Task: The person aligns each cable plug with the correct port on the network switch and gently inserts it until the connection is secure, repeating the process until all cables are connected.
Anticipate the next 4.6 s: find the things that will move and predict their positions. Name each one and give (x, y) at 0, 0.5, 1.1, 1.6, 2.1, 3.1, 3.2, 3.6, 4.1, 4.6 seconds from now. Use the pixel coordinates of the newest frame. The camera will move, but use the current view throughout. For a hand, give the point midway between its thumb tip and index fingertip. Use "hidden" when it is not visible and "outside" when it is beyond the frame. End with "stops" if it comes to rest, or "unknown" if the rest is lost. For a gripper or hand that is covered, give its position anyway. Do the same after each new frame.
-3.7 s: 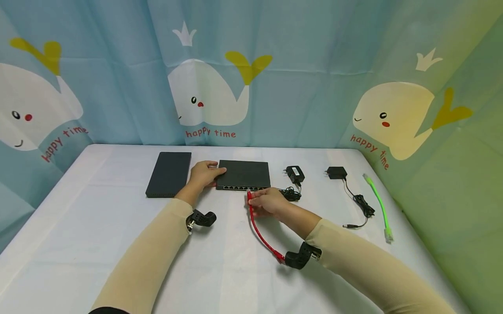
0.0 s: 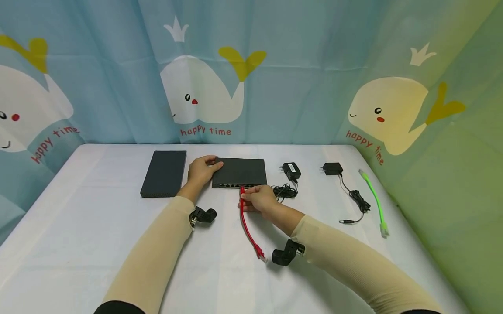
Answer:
right hand: (251, 195) (251, 193) (251, 193) (251, 193) (252, 195) (260, 178) (262, 176) (273, 168) stops

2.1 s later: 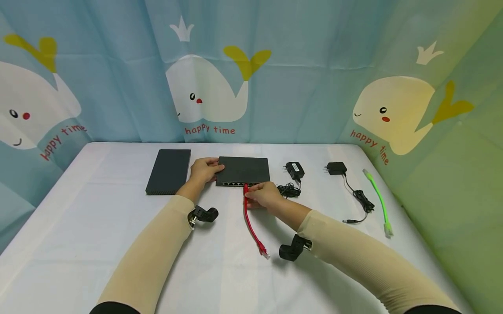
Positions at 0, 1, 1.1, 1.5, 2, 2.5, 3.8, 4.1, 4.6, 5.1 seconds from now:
left hand: (231, 162) (231, 163) (231, 162) (231, 162) (231, 162) (231, 162) (195, 146) (164, 153) (166, 164) (166, 164)
right hand: (255, 194) (264, 177) (266, 175) (277, 167) (279, 168) (277, 171) stops

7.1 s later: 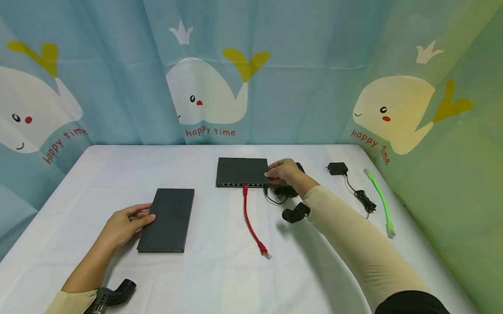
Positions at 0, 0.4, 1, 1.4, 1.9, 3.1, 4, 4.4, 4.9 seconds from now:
red ethernet cable: (248, 224) (241, 220) (230, 218) (223, 215) (216, 213) (202, 211) stops
black network switch with ports: (242, 172) (234, 170) (222, 167) (216, 166) (210, 166) (197, 163) stops
right hand: (276, 172) (268, 169) (255, 167) (249, 166) (243, 164) (230, 163) (255, 152) (286, 156) (293, 168)

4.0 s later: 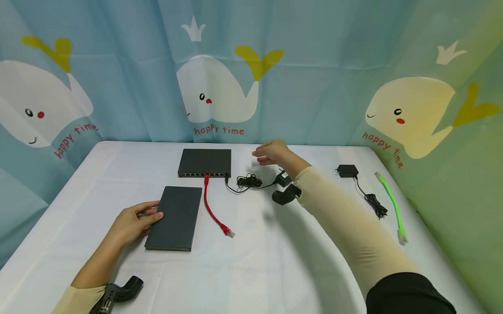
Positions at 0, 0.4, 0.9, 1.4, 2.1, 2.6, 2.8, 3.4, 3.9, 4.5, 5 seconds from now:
black power adapter with white label: (284, 178) (284, 178) (284, 178) (285, 177) (285, 177) (284, 177) (283, 176) (280, 174) (275, 174) (268, 172) (259, 168)
right hand: (264, 152) (295, 156) (302, 169) (300, 174) (299, 174) (298, 173) (296, 173) (294, 172) (289, 171) (281, 169) (272, 165)

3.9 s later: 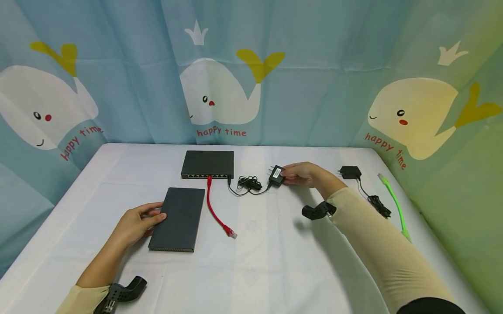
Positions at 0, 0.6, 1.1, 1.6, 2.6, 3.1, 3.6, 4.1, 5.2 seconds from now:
black power adapter with white label: (277, 175) (270, 173) (260, 169) (251, 166) (225, 159) (215, 157) (212, 158) (210, 159) (212, 162)
right hand: (291, 172) (284, 171) (274, 167) (266, 163) (242, 156) (232, 154) stops

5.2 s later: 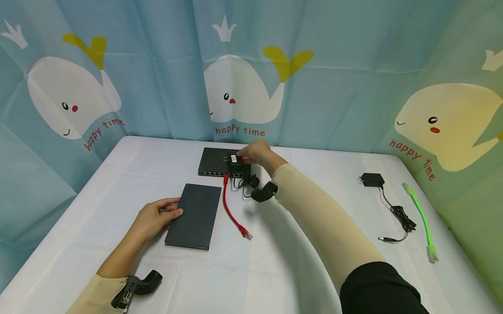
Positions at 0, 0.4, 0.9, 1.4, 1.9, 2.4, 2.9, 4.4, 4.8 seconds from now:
dark gray flat network switch: (194, 215) (194, 216) (194, 215) (194, 215) (194, 216) (194, 216) (195, 216) (250, 222) (274, 218)
left hand: (192, 205) (192, 206) (192, 206) (192, 205) (192, 206) (192, 206) (192, 206) (240, 214) (265, 209)
right hand: (252, 153) (257, 149) (250, 175) (230, 213) (222, 218) (220, 220) (221, 221) (281, 227) (306, 223)

